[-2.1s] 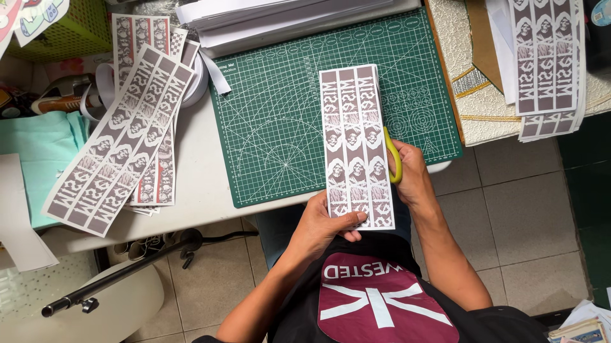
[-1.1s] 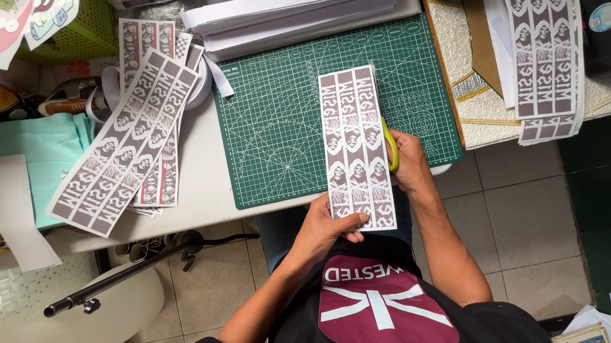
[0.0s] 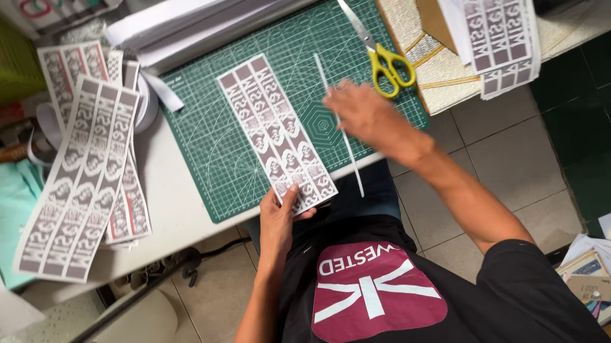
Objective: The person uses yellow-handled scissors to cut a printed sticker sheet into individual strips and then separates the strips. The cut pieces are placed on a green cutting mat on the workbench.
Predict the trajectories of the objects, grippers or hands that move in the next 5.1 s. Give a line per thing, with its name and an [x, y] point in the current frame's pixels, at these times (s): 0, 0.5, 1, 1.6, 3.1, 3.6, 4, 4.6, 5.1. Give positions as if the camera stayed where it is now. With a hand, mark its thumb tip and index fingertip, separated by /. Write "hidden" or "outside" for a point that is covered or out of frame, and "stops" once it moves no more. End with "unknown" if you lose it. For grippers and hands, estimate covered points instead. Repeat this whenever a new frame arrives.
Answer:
yellow-handled scissors: [373, 48] [373, 48] [373, 48] [373, 48] [370, 71] [385, 120] [366, 139] [355, 178] [336, 194]
printed sticker sheet: [277, 135] [281, 133] [261, 117] [261, 117] [277, 127] [260, 123] [248, 119] [240, 113] [246, 123]
thin white paper strip: [340, 126] [347, 111] [312, 136] outside outside stops
left hand: [293, 185]/[299, 183] [299, 179]/[303, 179] [265, 138]/[253, 119] outside [294, 202]/[314, 208] [308, 182]/[325, 178] [285, 173]/[305, 165] [293, 153]/[296, 147] [301, 162]/[303, 159]
right hand: [344, 123]/[331, 100] [365, 131]/[360, 120] [346, 99]/[341, 96] [296, 85]/[292, 67] [380, 93]/[380, 80] [389, 149]/[384, 128] [372, 170]/[362, 142] [374, 203]/[354, 191] [348, 223]/[341, 207]

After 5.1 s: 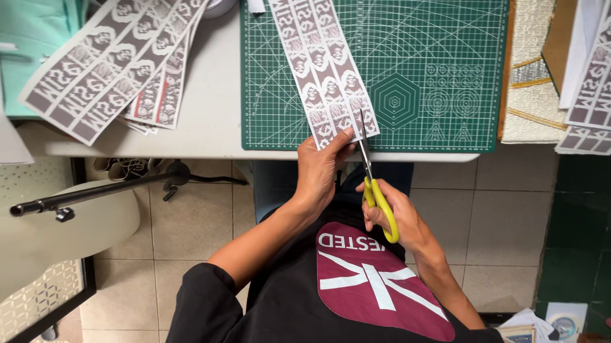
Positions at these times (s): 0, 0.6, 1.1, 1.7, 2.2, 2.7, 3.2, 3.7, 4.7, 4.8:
printed sticker sheet: [323, 65] [328, 70] [327, 68] [327, 67] [328, 66] [327, 66] [330, 68] [329, 68] [338, 85] [337, 83]
left hand: [349, 131]/[350, 130] [349, 136]/[351, 132] [348, 135]/[350, 132] [348, 133]/[351, 130] [349, 133]/[351, 130] [349, 134]/[352, 132] [353, 137]/[355, 135] [353, 137]/[355, 134] [352, 119]/[345, 104] [352, 118]/[344, 102]
right hand: [365, 209]/[360, 192] [358, 204]/[358, 186] [357, 203]/[359, 185] [357, 199]/[359, 185] [358, 198]/[359, 187] [357, 196]/[356, 188] [360, 191]/[359, 184] [360, 193]/[360, 185] [365, 199]/[363, 188] [364, 197]/[362, 187]

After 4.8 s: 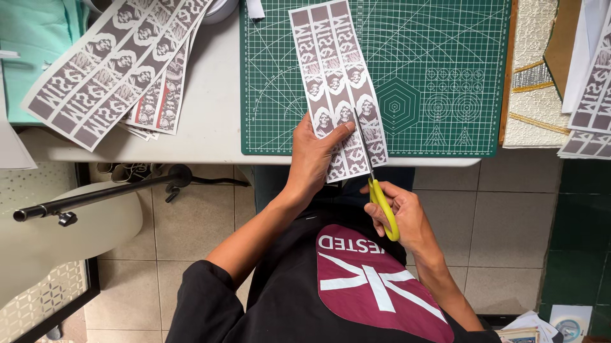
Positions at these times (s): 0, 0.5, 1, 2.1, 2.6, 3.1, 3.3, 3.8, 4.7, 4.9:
yellow-handled scissors: [372, 177] [369, 175] [369, 172] [372, 170] [376, 160] [366, 77] [354, 56] [350, 54] [343, 42] [342, 41]
printed sticker sheet: [337, 91] [334, 88] [334, 89] [332, 91] [341, 84] outside outside outside stops
left hand: [351, 126]/[344, 110] [349, 124]/[342, 109] [349, 123]/[341, 109] [349, 126]/[344, 114] [339, 66]/[336, 61] outside outside outside outside outside
right hand: [364, 204]/[362, 193] [360, 201]/[359, 191] [360, 194]/[357, 187] [362, 194]/[359, 186] [366, 186]/[364, 174] [354, 106]/[351, 91] [342, 80]/[339, 68] [339, 83]/[337, 69] [330, 71]/[329, 57] [330, 71]/[329, 55]

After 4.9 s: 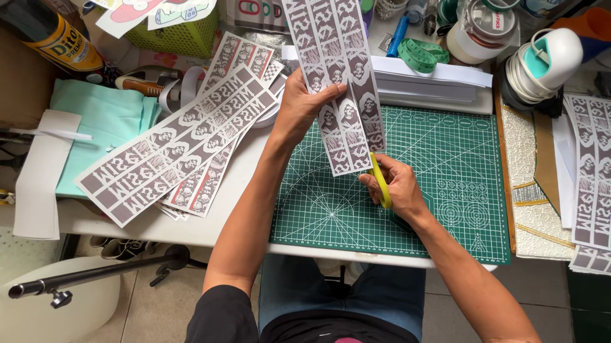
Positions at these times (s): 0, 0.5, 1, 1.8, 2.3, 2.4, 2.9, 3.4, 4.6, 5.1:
yellow-handled scissors: [371, 154] [374, 154] [375, 154] [378, 157] [380, 153] [380, 154] [380, 148] [383, 149] [371, 153] [374, 152]
printed sticker sheet: [336, 75] [340, 78] [341, 81] [346, 85] [352, 89] [353, 89] [356, 93] [360, 96] [344, 108] [346, 109]
left hand: [342, 87]/[336, 73] [347, 91]/[342, 77] [349, 94]/[344, 80] [354, 98]/[349, 82] [359, 103]/[355, 86] [360, 103]/[356, 86] [362, 108]/[357, 90] [366, 113]/[362, 95] [347, 86]/[348, 85] [350, 88]/[351, 89]
right hand: [360, 178]/[357, 163] [364, 175]/[359, 163] [367, 175]/[361, 163] [366, 174]/[363, 159] [369, 172]/[364, 157] [368, 171]/[365, 158] [372, 168]/[366, 157] [374, 167]/[367, 156] [366, 176]/[362, 165] [368, 175]/[365, 163]

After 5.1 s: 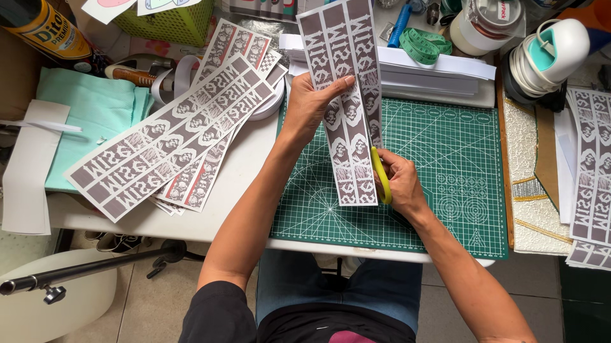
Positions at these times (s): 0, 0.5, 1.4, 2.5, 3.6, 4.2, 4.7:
printed sticker sheet: [345, 103] [349, 107] [354, 119] [357, 124] [351, 137] [350, 141] [352, 142]
left hand: [349, 81]/[350, 82] [355, 87]/[355, 87] [364, 98]/[364, 98] [369, 103]/[368, 102] [354, 87]/[356, 88] [357, 91]/[358, 92] [361, 94]/[361, 96]

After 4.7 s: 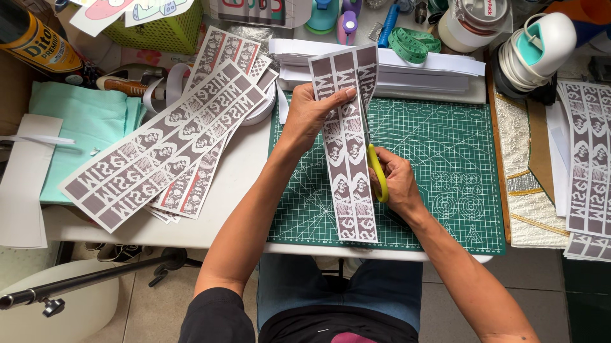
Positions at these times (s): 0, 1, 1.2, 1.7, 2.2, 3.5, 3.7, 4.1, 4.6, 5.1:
yellow-handled scissors: [369, 143] [376, 139] [376, 139] [378, 137] [379, 137] [398, 126] [391, 133] [368, 148] [356, 157] [356, 156]
printed sticker sheet: [345, 142] [352, 155] [353, 154] [356, 157] [355, 157] [325, 68] [312, 52] [271, 49] [274, 47] [297, 55]
left hand: [352, 93]/[352, 96] [362, 102]/[361, 106] [362, 104]/[361, 108] [365, 108]/[365, 111] [362, 105]/[363, 107] [319, 86]/[313, 65] [306, 73]/[309, 63] [253, 52]/[252, 32] [247, 47]/[244, 24] [270, 52]/[265, 29]
right hand: [364, 167]/[358, 158] [369, 163]/[361, 155] [368, 163]/[361, 154] [371, 162]/[363, 155] [375, 159]/[365, 153] [382, 146]/[380, 136] [378, 156]/[371, 144] [364, 174]/[350, 158] [357, 190]/[345, 166] [356, 188]/[345, 166]

